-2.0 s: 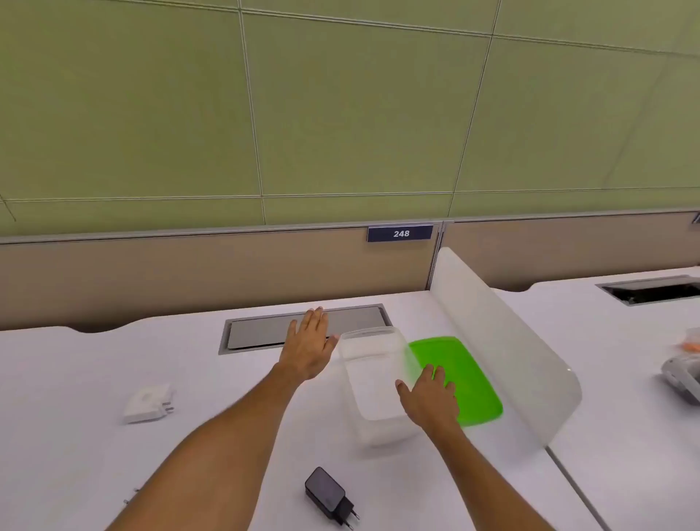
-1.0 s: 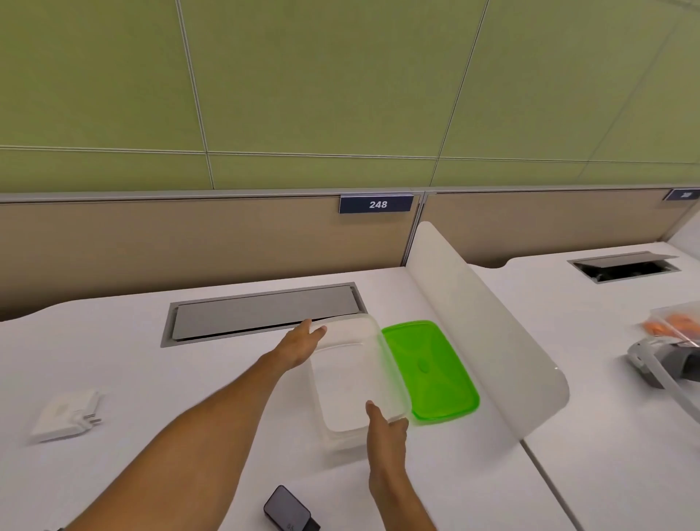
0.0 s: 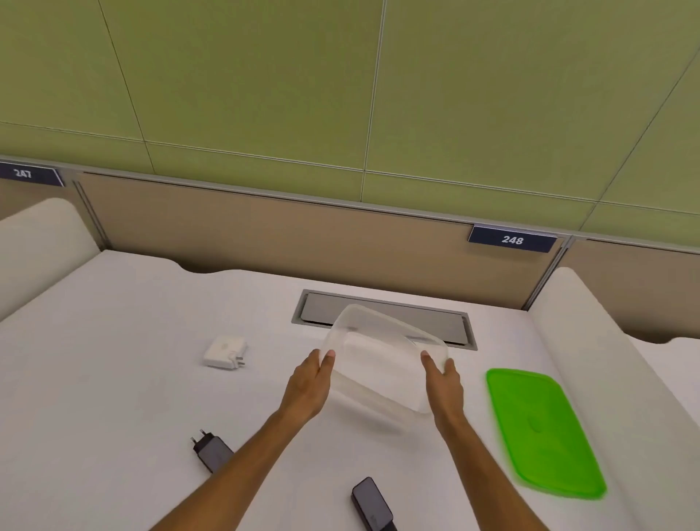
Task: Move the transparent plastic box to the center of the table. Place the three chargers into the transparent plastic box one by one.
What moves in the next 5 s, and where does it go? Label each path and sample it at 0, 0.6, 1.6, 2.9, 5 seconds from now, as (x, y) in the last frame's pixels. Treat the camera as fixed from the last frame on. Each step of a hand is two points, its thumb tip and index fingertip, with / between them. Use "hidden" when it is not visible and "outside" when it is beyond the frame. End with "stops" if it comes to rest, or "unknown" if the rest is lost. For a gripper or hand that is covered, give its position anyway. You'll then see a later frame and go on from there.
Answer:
dark gray charger: (373, 506) (373, 506) (373, 506) (358, 484) (344, 379)
left hand: (331, 352)/(330, 370) (327, 375)/(315, 385) (305, 458)/(292, 424) (306, 456)/(293, 421) (301, 452)/(294, 425)
right hand: (427, 354)/(448, 359) (426, 348)/(435, 355) (435, 410)/(435, 409) (356, 495)/(367, 485) (228, 411)/(245, 400)

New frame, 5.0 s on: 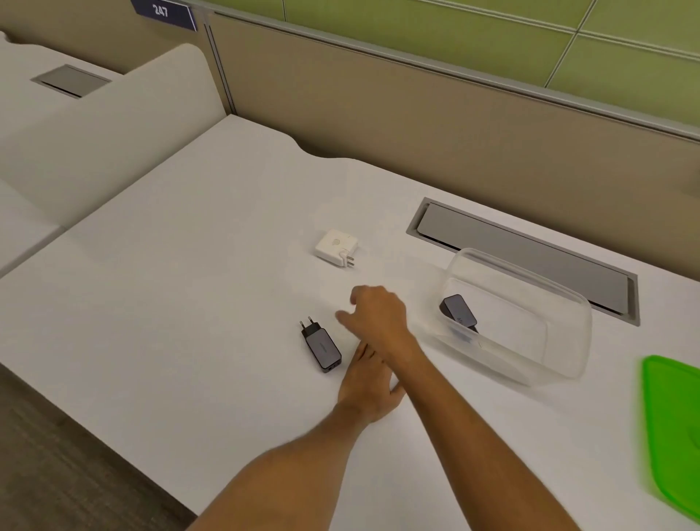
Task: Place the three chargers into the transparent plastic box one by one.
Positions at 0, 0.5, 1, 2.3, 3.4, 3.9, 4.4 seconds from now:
dark gray charger: (322, 345) (344, 315) (370, 280) (476, 293) (485, 300) stops
white square charger: (336, 247) (336, 247) (336, 247) (336, 247) (333, 246) (334, 248) (383, 244)

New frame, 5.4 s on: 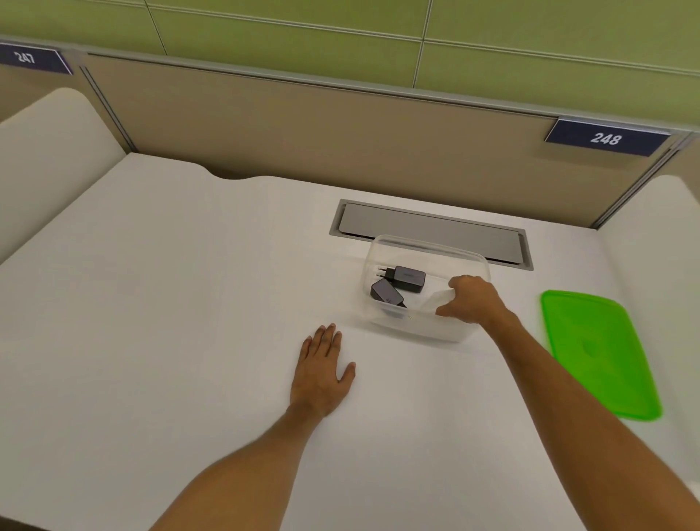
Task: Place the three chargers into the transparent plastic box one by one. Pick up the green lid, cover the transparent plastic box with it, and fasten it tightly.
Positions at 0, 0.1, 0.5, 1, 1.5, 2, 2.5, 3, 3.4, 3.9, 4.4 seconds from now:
green plastic lid: (597, 350) (597, 350) (597, 350) (597, 350) (597, 350) (597, 346) (594, 294) (531, 249) (456, 256) (434, 260) (427, 276)
left hand: (349, 362)/(336, 330) (349, 362)/(336, 331) (349, 361)/(336, 331) (350, 363)/(336, 331) (351, 364)/(336, 330) (352, 363)/(337, 331) (353, 327)/(338, 300) (401, 266)/(390, 241) (386, 255)/(380, 236) (370, 246)/(362, 233) (382, 255)/(382, 239)
right hand: (437, 311)/(452, 295) (439, 312)/(446, 288) (449, 314)/(442, 282) (528, 301)/(528, 295) (557, 389)/(572, 391) (586, 391)/(586, 393) (669, 291)/(661, 292) (657, 192)/(640, 196) (573, 192)/(572, 200) (520, 220)/(516, 211) (481, 257)/(497, 242)

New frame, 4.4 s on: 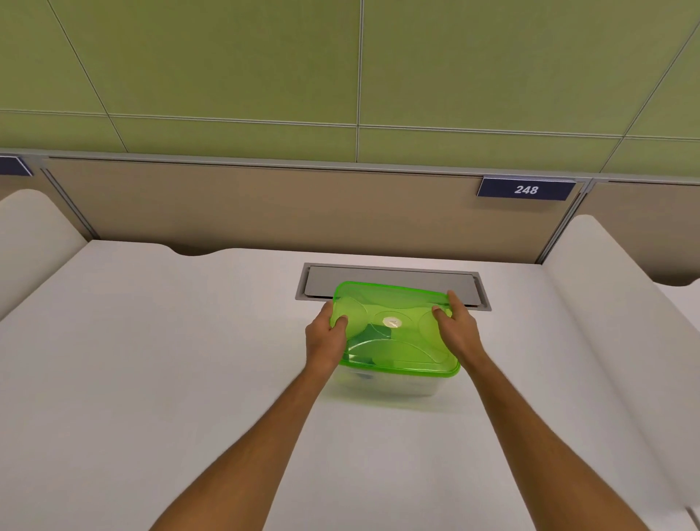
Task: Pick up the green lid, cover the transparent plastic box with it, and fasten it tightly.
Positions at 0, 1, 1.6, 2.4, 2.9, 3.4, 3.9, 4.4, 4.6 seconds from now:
left hand: (343, 319)/(342, 303) (324, 321)/(326, 346) (326, 324)/(326, 338) (342, 282)/(339, 298) (342, 286)/(340, 301) (347, 277)/(341, 299) (356, 282)/(346, 301) stops
right hand: (436, 308)/(449, 292) (430, 315)/(442, 301) (429, 312)/(442, 301) (429, 313)/(442, 300) (428, 312)/(441, 300) (439, 298)/(445, 313) (444, 294)/(447, 312) (449, 325)/(457, 349) (454, 326)/(452, 348)

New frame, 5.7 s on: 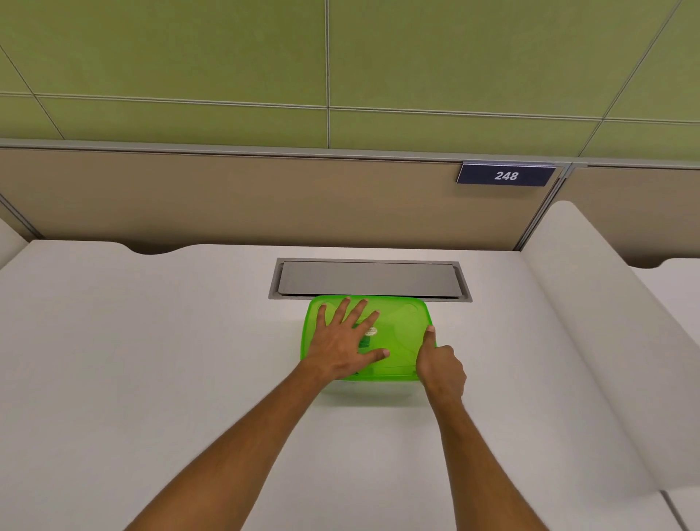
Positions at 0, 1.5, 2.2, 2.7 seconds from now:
right hand: (431, 327)/(438, 357) (414, 290)/(428, 309) (404, 292)/(414, 299) (410, 293)/(417, 301)

